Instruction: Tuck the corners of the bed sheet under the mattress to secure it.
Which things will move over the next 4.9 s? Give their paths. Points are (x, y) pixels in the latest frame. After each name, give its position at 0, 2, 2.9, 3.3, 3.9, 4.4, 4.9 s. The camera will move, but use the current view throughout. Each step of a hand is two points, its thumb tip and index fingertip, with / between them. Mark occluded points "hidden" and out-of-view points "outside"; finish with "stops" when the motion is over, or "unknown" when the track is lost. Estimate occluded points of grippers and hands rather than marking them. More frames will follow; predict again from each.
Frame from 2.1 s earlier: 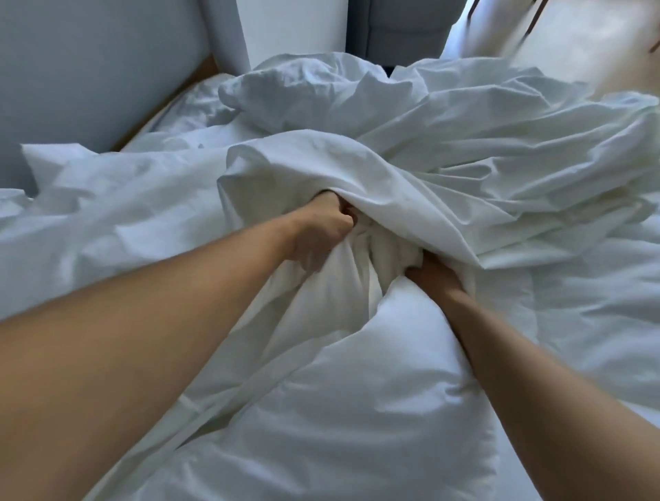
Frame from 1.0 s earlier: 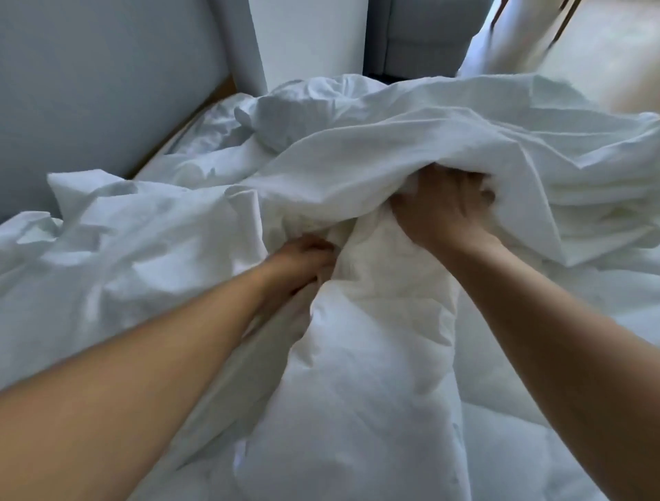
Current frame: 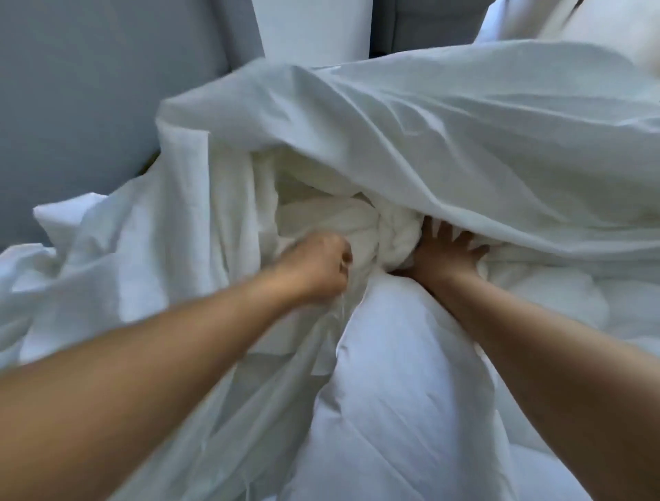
thin white bed sheet: (330, 134) (244, 195) (111, 334) (51, 383) (11, 399) outside outside
white quilted duvet: (423, 382) (479, 402) outside outside (286, 484) outside outside
left hand: (340, 257)/(341, 253) (316, 374)/(309, 338) outside outside outside outside outside
right hand: (384, 257)/(432, 207) (324, 395)/(328, 331) (213, 426)/(222, 385) (155, 405)/(186, 344) outside/(151, 440) (134, 487)/(155, 400) outside

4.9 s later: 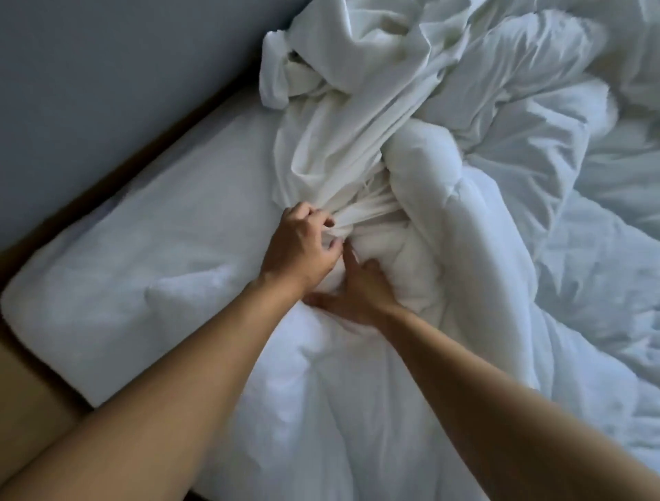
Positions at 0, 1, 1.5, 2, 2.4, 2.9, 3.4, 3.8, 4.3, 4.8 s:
thin white bed sheet: (366, 77) (357, 104) (362, 89) (357, 102) (342, 81) (344, 86) (330, 97) (337, 118) (315, 124) (308, 137)
white quilted duvet: (485, 289) (472, 303) (472, 271) (477, 315) stops
left hand: (340, 240)/(327, 226) (304, 228)/(307, 239) (308, 224)/(310, 240) (328, 195)/(324, 196) (263, 221)/(265, 210) (258, 160)/(272, 172) (192, 289)/(232, 279) (219, 180)/(249, 182) (131, 252)/(125, 262) (144, 272)/(96, 295)
right hand: (303, 298)/(349, 239) (295, 293)/(342, 234) (293, 228)/(316, 223) (320, 224)/(317, 235) (323, 186)/(322, 212) (319, 213)/(312, 224) (347, 153)/(340, 166) (290, 203)/(305, 211) (235, 259)/(286, 203) (231, 268)/(278, 249)

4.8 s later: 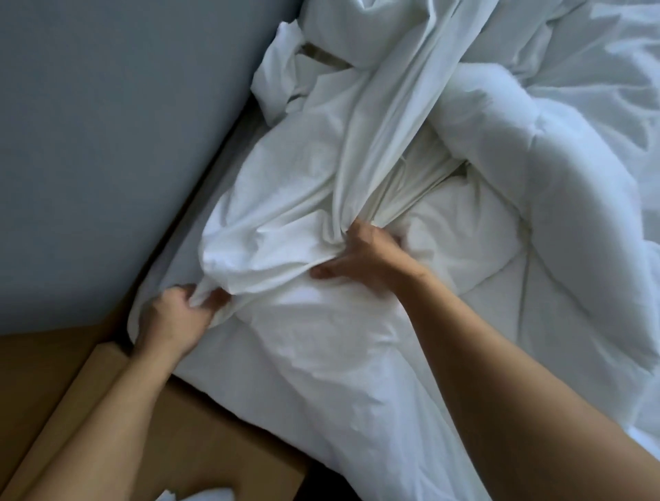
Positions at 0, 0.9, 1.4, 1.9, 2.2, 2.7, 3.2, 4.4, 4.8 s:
thin white bed sheet: (351, 124) outside outside hidden hidden hidden hidden hidden hidden
left hand: (235, 290)/(203, 317) (346, 430)/(327, 408) (534, 240)/(565, 155) (635, 113)/(552, 94) outside outside outside outside outside
right hand: (309, 271)/(344, 242) (421, 280)/(461, 275) (540, 230)/(543, 175) (629, 81)/(632, 51) (617, 131)/(629, 73) outside outside outside outside

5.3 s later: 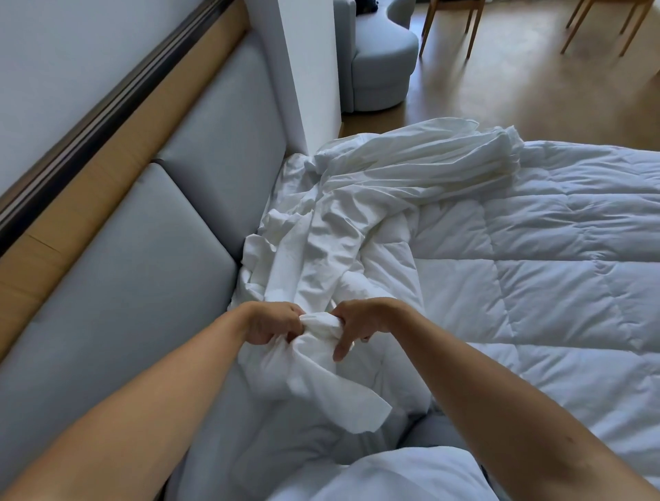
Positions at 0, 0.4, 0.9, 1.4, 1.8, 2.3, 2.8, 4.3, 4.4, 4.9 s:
thin white bed sheet: (335, 217) (332, 217) (336, 217) (338, 216) (337, 216) (338, 217) (331, 218) (322, 222) (323, 222) (329, 220)
left hand: (292, 342)/(306, 344) (311, 338)/(317, 347) (303, 370)/(304, 360) (308, 311)/(309, 315) (298, 345)/(301, 341) (303, 355)/(301, 343) (321, 320)/(303, 313) (275, 352)/(289, 346) (272, 336)/(286, 330) (296, 342)/(297, 332)
right hand: (333, 359)/(329, 339) (323, 343)/(325, 334) (318, 326)/(321, 328) (316, 352)/(316, 335) (316, 327)/(312, 327) (328, 329)/(317, 324) (331, 322)/(317, 313) (334, 329)/(317, 319) (337, 324)/(322, 316) (344, 321)/(329, 316)

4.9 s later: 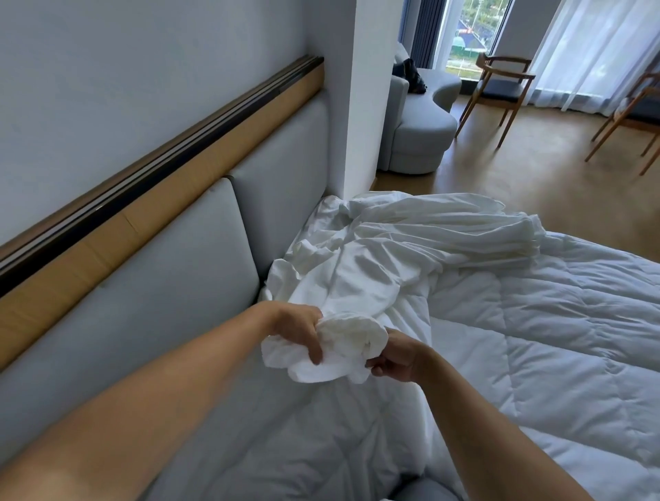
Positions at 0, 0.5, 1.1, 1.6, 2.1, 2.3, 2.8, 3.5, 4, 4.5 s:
thin white bed sheet: (371, 258) (375, 260) (378, 261) (381, 261) (376, 262) (367, 259) (357, 266) (329, 269) (342, 270) (344, 266)
left hand: (321, 361)/(323, 353) (325, 360)/(320, 352) (351, 318)/(340, 329) (337, 325)/(341, 328) (355, 327)/(352, 311) (329, 327)/(310, 297) (299, 306)/(312, 312) (351, 354)/(349, 363) (307, 329)/(313, 329) (195, 360)/(200, 344)
right hand: (364, 354)/(352, 346) (355, 342)/(357, 343) (354, 346)/(352, 338) (360, 334)/(361, 330) (350, 327)/(348, 331) (375, 309)/(373, 308) (380, 312)/(385, 316) (324, 334)/(330, 331) (350, 346)/(348, 338) (369, 342)/(362, 328)

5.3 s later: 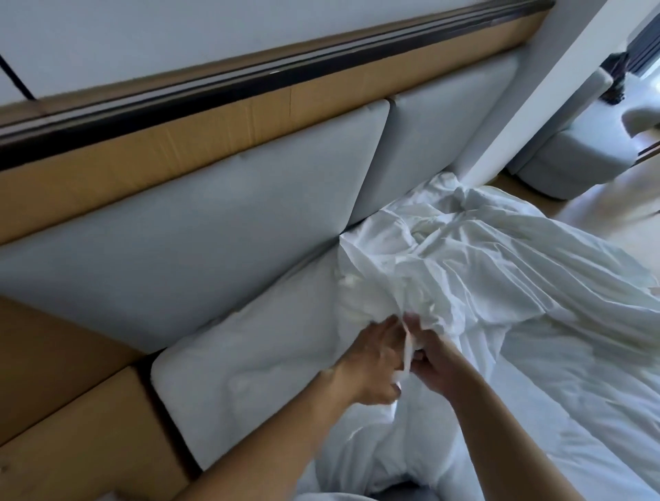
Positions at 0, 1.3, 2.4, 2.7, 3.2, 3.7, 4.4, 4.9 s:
thin white bed sheet: (454, 269) (453, 267) (458, 272) (457, 278) (456, 276) (455, 280) (449, 275) (437, 278)
left hand: (399, 381)/(411, 341) (360, 284)/(372, 275) (349, 311)/(362, 315) (407, 337)/(406, 338) (411, 335)/(408, 345) (408, 311)/(405, 318) (341, 273)/(348, 269) (318, 321)/(310, 321)
right hand: (401, 316)/(394, 322) (401, 363)/(399, 350) (396, 315)/(397, 317) (392, 327)/(392, 327) (402, 323)/(404, 324) (400, 332)/(400, 324) (422, 312)/(424, 310) (424, 313)/(428, 316)

